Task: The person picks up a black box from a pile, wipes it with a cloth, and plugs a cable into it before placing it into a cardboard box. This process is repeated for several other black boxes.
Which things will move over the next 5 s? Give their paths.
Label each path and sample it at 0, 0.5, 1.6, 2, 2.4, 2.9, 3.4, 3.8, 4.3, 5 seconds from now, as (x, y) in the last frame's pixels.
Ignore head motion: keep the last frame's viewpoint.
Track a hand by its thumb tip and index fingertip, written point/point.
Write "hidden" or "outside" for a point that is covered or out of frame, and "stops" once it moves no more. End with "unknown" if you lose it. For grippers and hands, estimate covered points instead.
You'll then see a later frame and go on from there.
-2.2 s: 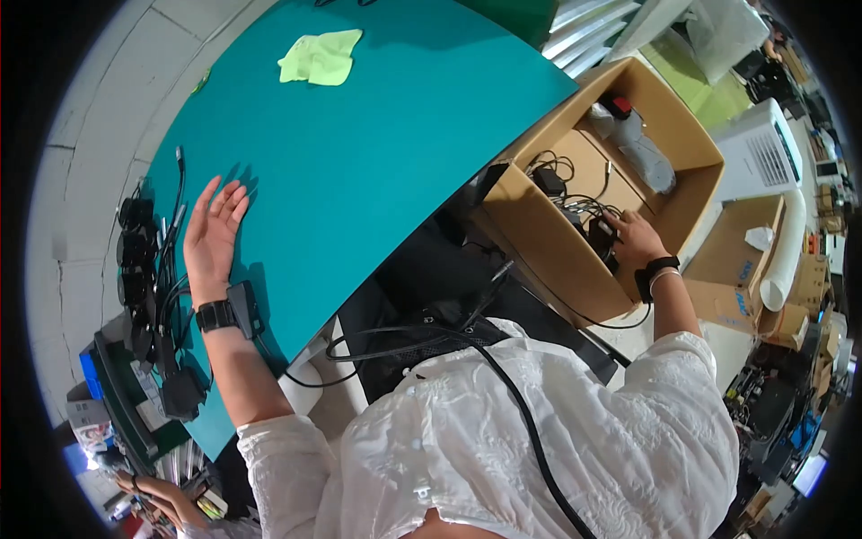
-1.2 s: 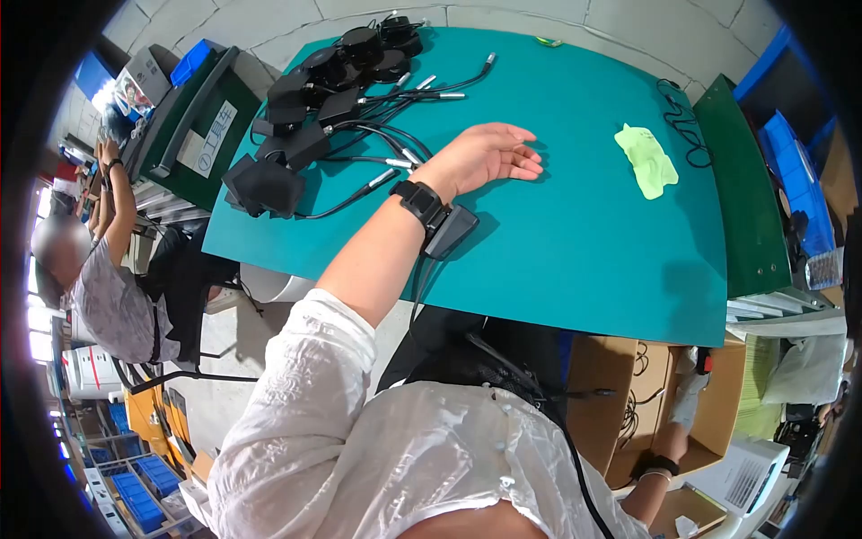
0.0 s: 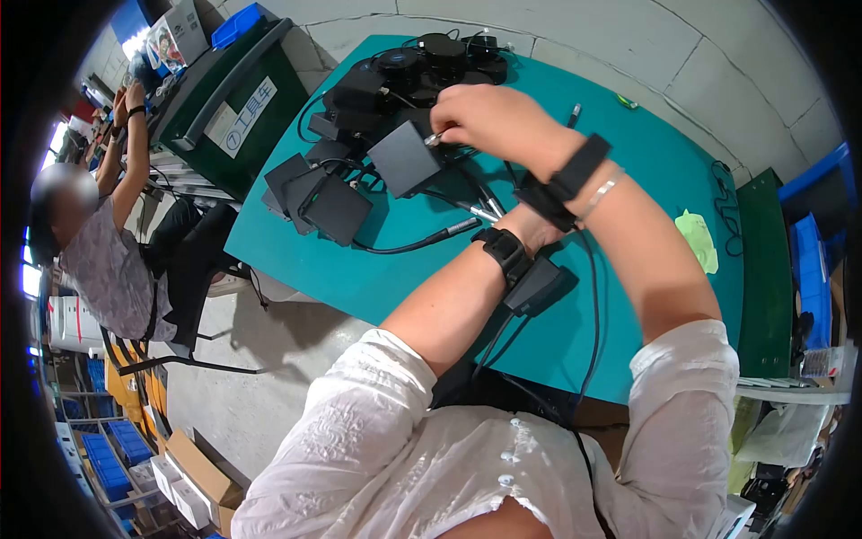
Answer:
light green cloth: (698, 240) (698, 240) (690, 232) (628, 220) (657, 218) (656, 232) (654, 242) (714, 288) stops
black box with cable: (405, 158) (692, 134) (598, 203) (596, 210) (614, 235) (608, 229) (616, 223) (606, 214) (619, 229) (640, 222)
left hand: (576, 171)/(590, 176) (625, 190)/(643, 194) (577, 168)/(617, 194) (593, 175)/(621, 199) (605, 188)/(629, 215) (597, 184)/(624, 204) (597, 179)/(634, 207) (581, 167)/(627, 205) (592, 168)/(645, 216) (615, 176)/(647, 206)
right hand: (450, 136)/(447, 128) (718, 157)/(716, 147) (685, 244)/(687, 232) (625, 258)/(613, 241) (614, 270)/(624, 204) (620, 267)/(623, 205) (652, 223)/(640, 205) (690, 233)/(690, 206) (646, 233)/(633, 201) (684, 214)/(667, 184)

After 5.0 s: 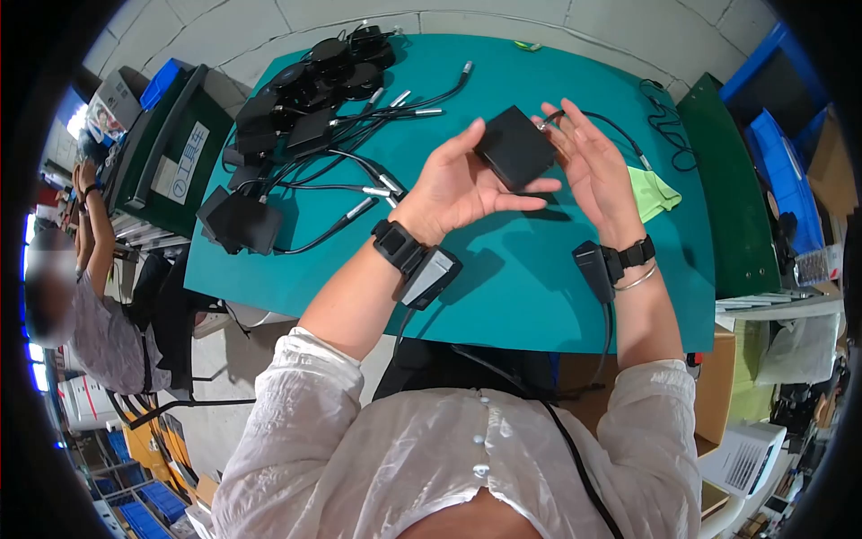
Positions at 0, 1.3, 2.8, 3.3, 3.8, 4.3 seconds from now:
black box with cable: (515, 148) (483, 145) (499, 132) (512, 149) (519, 163) (533, 155)
left hand: (473, 112)/(533, 132) (468, 128)/(485, 133) (503, 144)/(494, 113) (506, 144)/(506, 129) (511, 153)/(518, 144) (494, 126)/(526, 144)
right hand: (579, 127)/(558, 104) (543, 187)/(528, 164) (575, 147)/(576, 138) (561, 159)/(551, 133) (563, 171)/(557, 150) (573, 165)/(571, 149)

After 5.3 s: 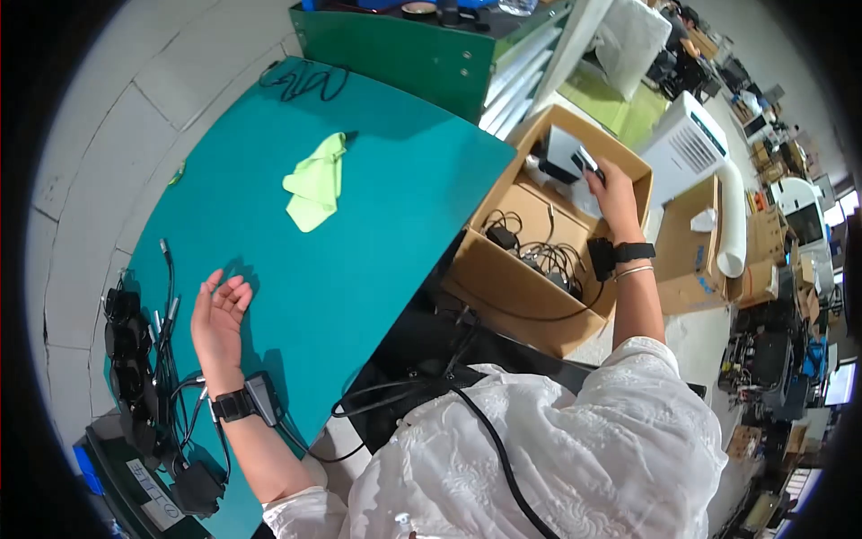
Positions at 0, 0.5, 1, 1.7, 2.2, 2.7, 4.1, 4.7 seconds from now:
light green cloth: (315, 183) (315, 183) (315, 183) (315, 183) (315, 183) (315, 183) (179, 306) (153, 356)
black box with cable: (564, 155) (543, 269) (521, 259) hidden hidden hidden hidden hidden
black box with cable: (146, 393) (146, 393) (146, 393) (146, 393) (151, 407) (127, 376) (205, 313) (200, 334)
left hand: (201, 285)/(222, 272) (201, 289)/(212, 273) (202, 292)/(213, 274) (200, 295)/(211, 280) (173, 309)/(190, 284) (190, 295)/(199, 281) (186, 305)/(205, 280) (180, 314)/(202, 284)
right hand: (582, 174)/(586, 165) (556, 265)/(556, 260) (535, 270)/(514, 251) (258, 182)/(246, 185) (156, 373)/(150, 368) (135, 330)/(132, 323) (210, 271)/(205, 262) (214, 341)/(187, 321)

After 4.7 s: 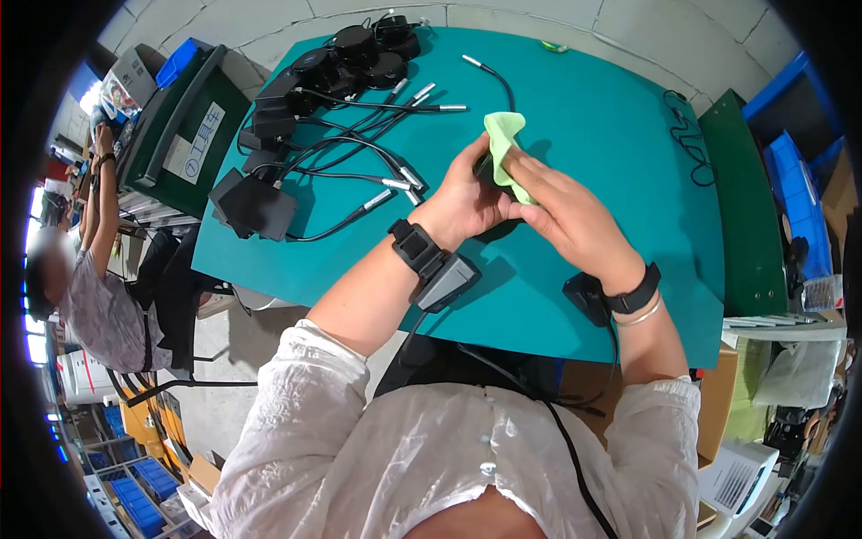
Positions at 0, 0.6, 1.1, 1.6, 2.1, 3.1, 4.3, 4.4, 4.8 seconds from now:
light green cloth: (506, 148) (634, 157) (645, 166) stops
black box with cable: (490, 171) (510, 160) (525, 179) (549, 178) (469, 129) (467, 123) (535, 179) (537, 182) (526, 163)
left hand: (486, 132)/(528, 146) (467, 116)/(526, 146) (498, 122)/(553, 158) (532, 145)/(561, 159) (458, 109)/(471, 112) (464, 114)/(454, 101) (530, 151)/(536, 157) (534, 156)/(539, 160) (516, 140)/(525, 149)
right hand: (522, 209)/(512, 158) (659, 145)/(661, 139) (573, 151)/(550, 163) (606, 143)/(597, 142) (678, 139)/(664, 134) (602, 164)/(593, 149) (567, 191)/(553, 160) (565, 191)/(554, 154) (591, 189)/(576, 156)

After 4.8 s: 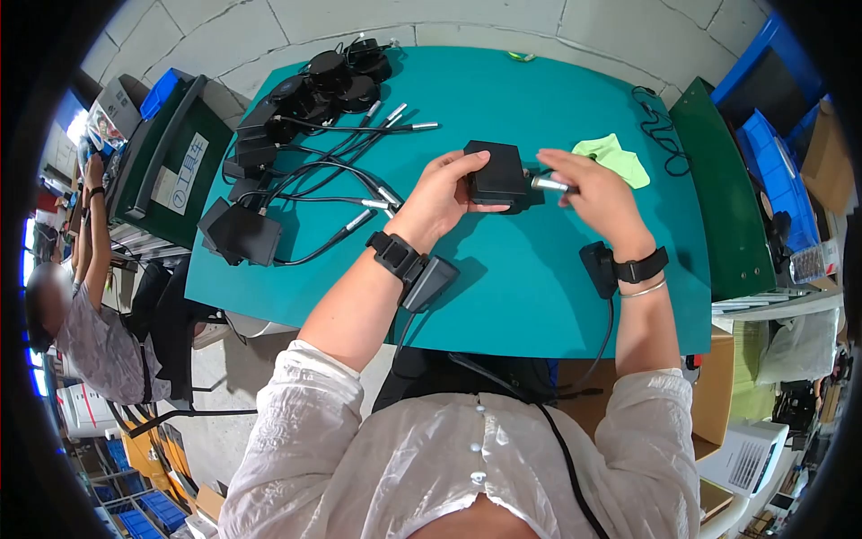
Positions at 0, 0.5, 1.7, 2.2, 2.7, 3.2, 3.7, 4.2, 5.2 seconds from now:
light green cloth: (614, 159) (614, 159) (614, 159) (614, 159) (614, 159) (614, 159) (614, 159) (614, 159) (594, 179)
black box with cable: (496, 172) (510, 181) (626, 392) hidden hidden hidden hidden hidden hidden
black box with cable: (252, 236) (252, 236) (252, 236) (252, 236) (253, 232) (252, 230) (453, 64) (508, 151) (481, 154)
left hand: (484, 151)/(495, 159) (498, 156)/(507, 161) (497, 174)/(513, 180) (444, 195)/(444, 182) (276, 246)/(229, 213) (274, 238)/(232, 195) (479, 89)/(396, 16) (465, 117)/(486, 125) (444, 121)/(501, 133)
right hand: (562, 191)/(545, 160) (557, 192)/(545, 180) (632, 405)/(632, 408) (625, 406)/(624, 388) (712, 375)/(712, 365) (679, 286)/(671, 271) (579, 122)/(547, 120) (537, 125)/(514, 133) (596, 141)/(593, 147)

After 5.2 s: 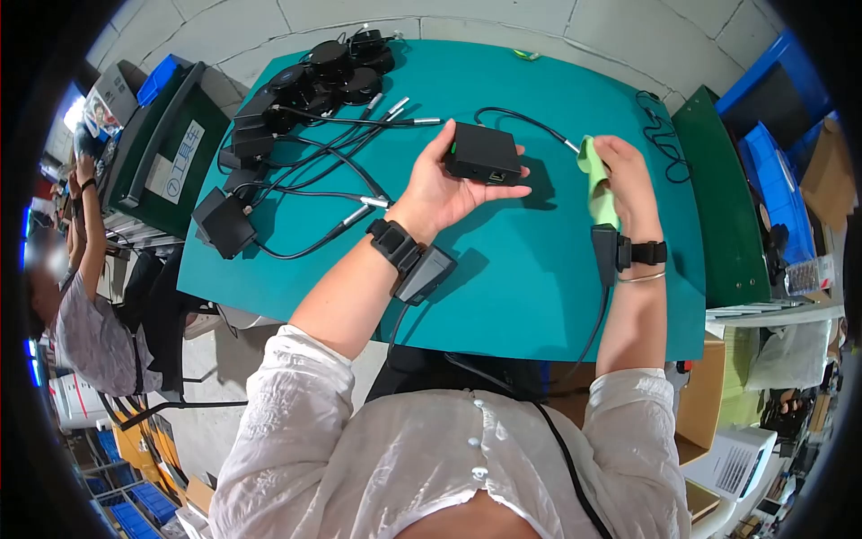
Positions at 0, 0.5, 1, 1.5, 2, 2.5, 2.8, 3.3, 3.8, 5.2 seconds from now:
light green cloth: (597, 183) (482, 157) (494, 154) (494, 146) (643, 164) (630, 175) stops
black box with cable: (485, 154) (473, 177) (481, 178) (496, 188) (480, 153) (479, 152) (480, 152) (481, 153) (451, 131) (429, 131)
left hand: (450, 118)/(506, 133) (457, 122)/(500, 136) (466, 132)/(504, 149) (474, 133)/(523, 153) (437, 114)/(512, 138) (434, 113)/(508, 133) (435, 112)/(511, 138) (440, 110)/(511, 138) (400, 87)/(483, 112) (428, 121)/(440, 117)
right hand: (600, 145)/(597, 151) (471, 204)/(460, 169) (475, 203)/(479, 130) (498, 171)/(489, 128) (688, 149)/(677, 142) (617, 138)/(619, 129) (592, 152)/(590, 145) (588, 160)/(587, 150) (589, 153)/(592, 146) (545, 156)/(536, 156)

